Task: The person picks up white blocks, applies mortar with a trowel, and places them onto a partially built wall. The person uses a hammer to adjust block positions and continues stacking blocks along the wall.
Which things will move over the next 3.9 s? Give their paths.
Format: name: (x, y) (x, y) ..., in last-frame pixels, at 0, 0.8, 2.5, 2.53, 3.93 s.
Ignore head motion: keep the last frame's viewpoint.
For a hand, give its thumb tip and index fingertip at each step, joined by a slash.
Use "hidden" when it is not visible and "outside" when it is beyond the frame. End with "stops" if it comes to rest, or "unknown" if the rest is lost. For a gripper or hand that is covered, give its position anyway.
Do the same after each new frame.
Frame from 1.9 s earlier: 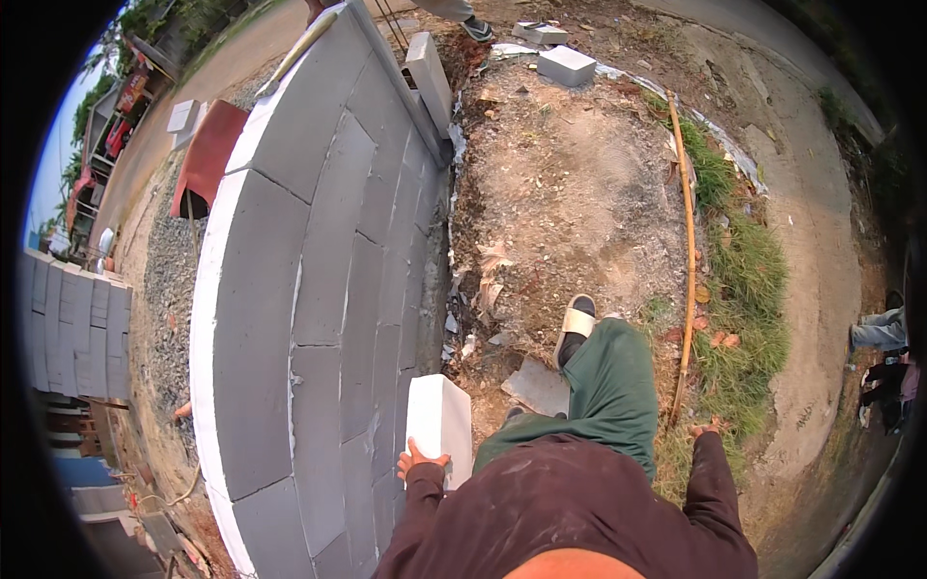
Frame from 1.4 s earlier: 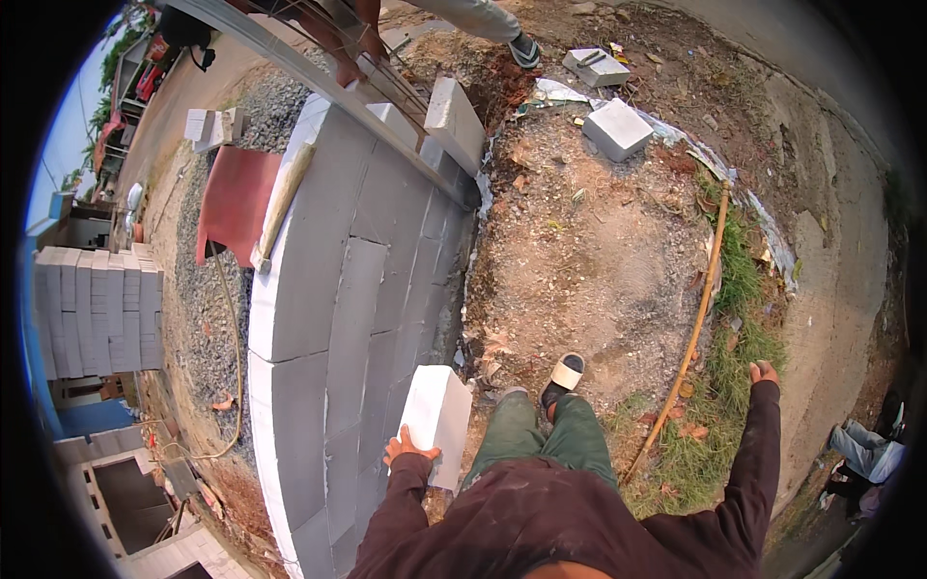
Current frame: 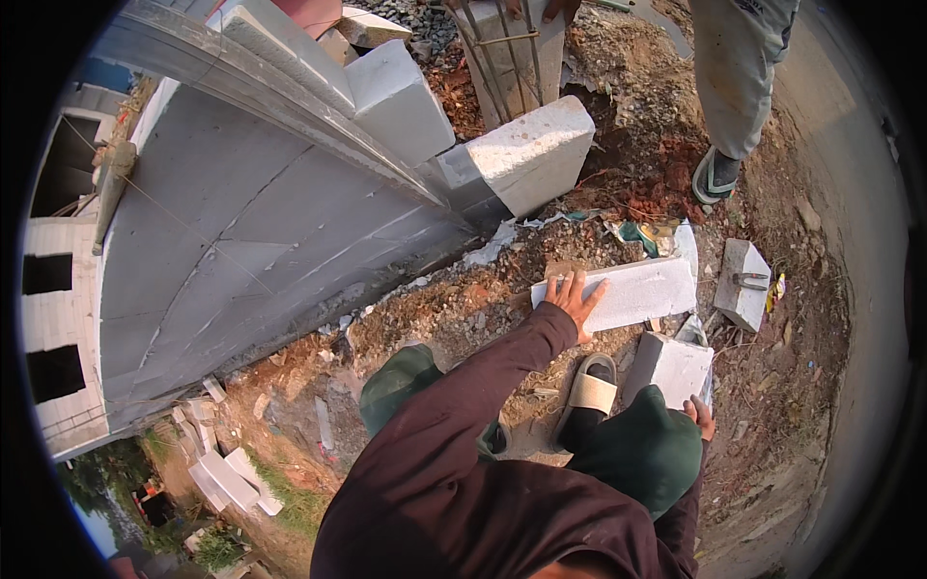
left hand: (587, 338)/(605, 281) (502, 182)/(452, 154) (541, 267)/(526, 242) (546, 271)/(531, 243) (580, 311)/(571, 269)
right hand: (689, 403)/(690, 399) (682, 292)/(691, 273) (708, 348)/(727, 344) (715, 340)/(733, 336) (655, 254)/(668, 217)

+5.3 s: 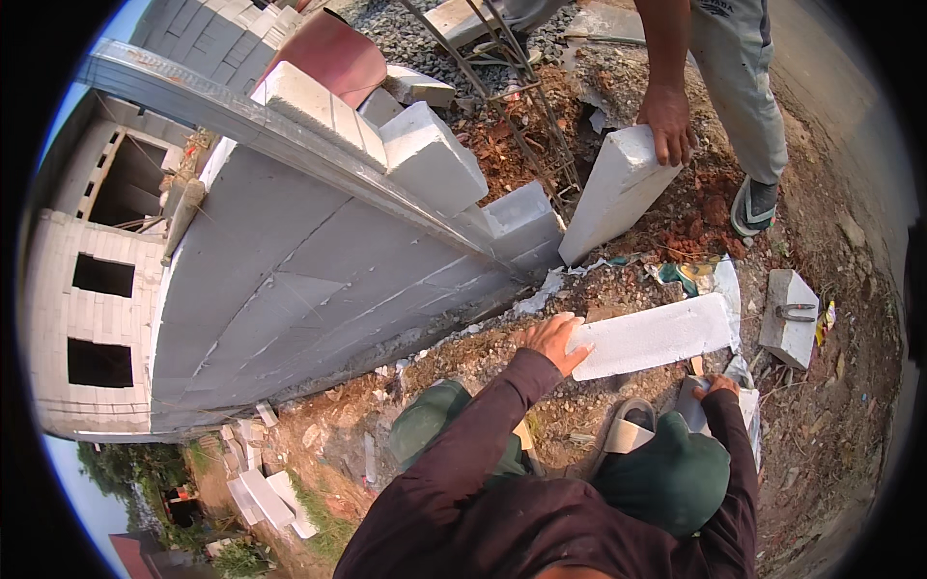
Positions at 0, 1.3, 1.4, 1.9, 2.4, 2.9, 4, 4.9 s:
short white block: (717, 410) (710, 439) (724, 436) (812, 379) (578, 258) (544, 243) (551, 261) (550, 255)
left hand: (595, 352)/(586, 321) (703, 437)/(680, 407) (714, 442)/(697, 400) (768, 439)/(826, 346) (581, 314)/(596, 245) (549, 291)/(560, 238) (538, 213)/(554, 211) (527, 237)/(527, 226)
right hand: (696, 393)/(712, 380) (743, 436)/(737, 448) (750, 436)/(743, 446) (804, 377)/(791, 356) (642, 258)/(634, 251) (585, 248)/(593, 239) (578, 237)/(595, 249) (580, 247)/(597, 252)

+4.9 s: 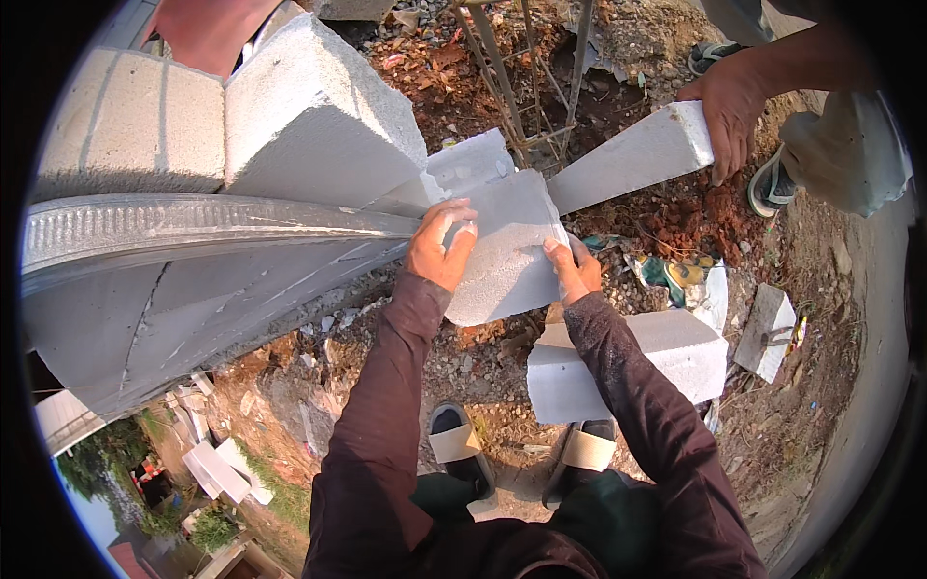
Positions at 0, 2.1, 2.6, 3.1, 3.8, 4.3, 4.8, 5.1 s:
short white block: (503, 249) (399, 438) (397, 466) (389, 458) (374, 466) (374, 470) (370, 469) (367, 462)
wooden-handled hatchet hammer: hidden hidden (337, 496) (373, 520) (337, 500) (323, 520) (315, 522) (347, 517)
left hand: (471, 231)/(472, 213) (391, 471)/(393, 460) (404, 488)/(385, 490) (383, 481)/(377, 480) (396, 502)/(372, 495) (396, 497)/(360, 491) (394, 498)/(357, 489) (393, 492)/(354, 481)

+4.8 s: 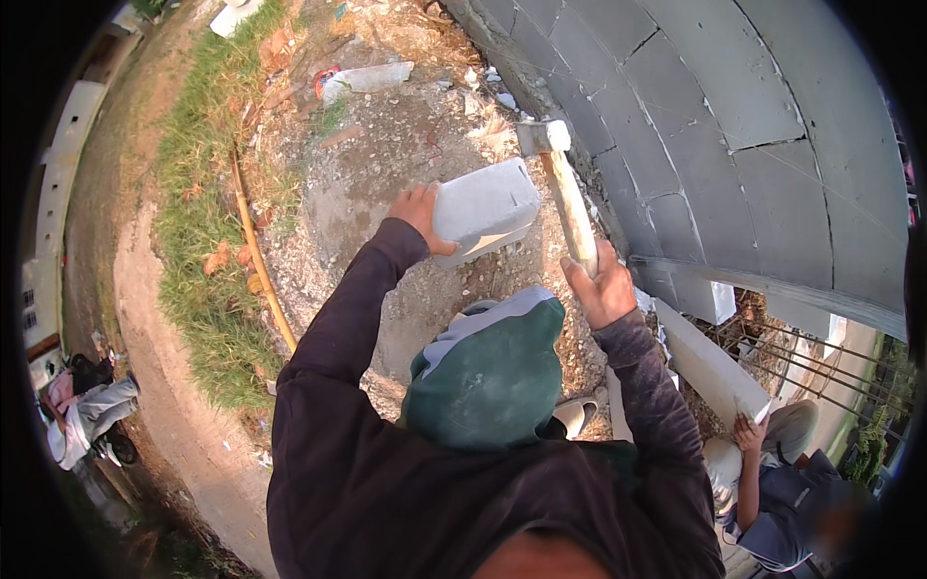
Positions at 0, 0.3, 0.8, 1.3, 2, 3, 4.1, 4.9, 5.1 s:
short white block: (484, 210) (491, 206) (469, 215) (478, 215) (479, 254) (475, 254) (455, 221) stops
wooden-handled hatchet hammer: (569, 198) (557, 239) (543, 262) (556, 216) (557, 212) (540, 257) (570, 341) stops
left hand: (451, 249)/(431, 185) (461, 246)/(442, 180) (456, 251)/(439, 186) (445, 251)/(429, 183) (453, 293)/(445, 269) (445, 284)/(438, 252) (301, 467)/(289, 451) (225, 541)/(224, 544) (214, 478)/(215, 475)
right hand: (574, 262)/(590, 244) (572, 273)/(591, 252) (559, 307)/(576, 295) (556, 274)/(574, 266) (551, 274)/(565, 269) (548, 302)/(566, 296) (668, 472)/(673, 472) (793, 310)/(789, 323) (670, 362)/(680, 357)

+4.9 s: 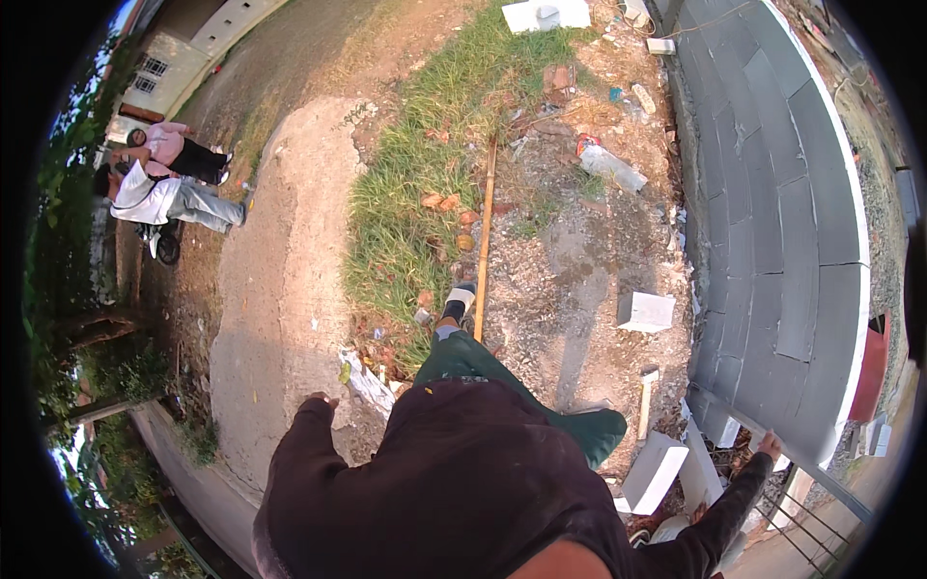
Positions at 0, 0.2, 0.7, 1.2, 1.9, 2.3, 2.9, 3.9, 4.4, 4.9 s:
left hand: (341, 402)/(330, 402) (361, 352)/(354, 350) (322, 211)/(322, 219) (377, 146)/(376, 155) (410, 35)/(410, 39) (407, 28)/(405, 33) outside outside outside outside
right hand: (762, 432)/(758, 441) (702, 424)/(705, 428) (605, 265)/(615, 270) (501, 7)/(508, 11) (527, 0)/(533, 6) outside outside/(504, 0) outside outside outside

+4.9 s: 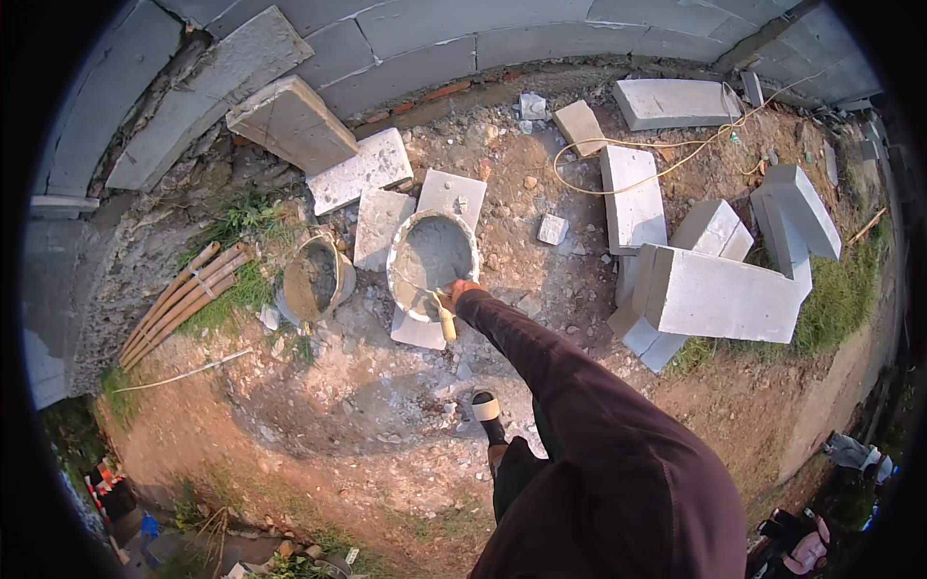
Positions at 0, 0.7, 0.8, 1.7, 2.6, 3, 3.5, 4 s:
white mortar bucket with trowel: (433, 263) (631, 444) (642, 457) (697, 491) (816, 379) (854, 319) (878, 268) (891, 240)
left hand: (462, 525)/(461, 527) (426, 422)/(415, 421) (444, 404)/(432, 403) (806, 321)/(797, 312) (843, 178)/(840, 170) (866, 201)/(862, 196) (856, 187)/(852, 185) (873, 114)/(869, 108)
right hand: (436, 303)/(445, 296) (645, 449)/(637, 453) (659, 462)/(649, 465) (725, 521)/(717, 516) (837, 398)/(832, 401) (872, 336)/(868, 337) (892, 281)/(890, 281) (902, 245)/(899, 247)

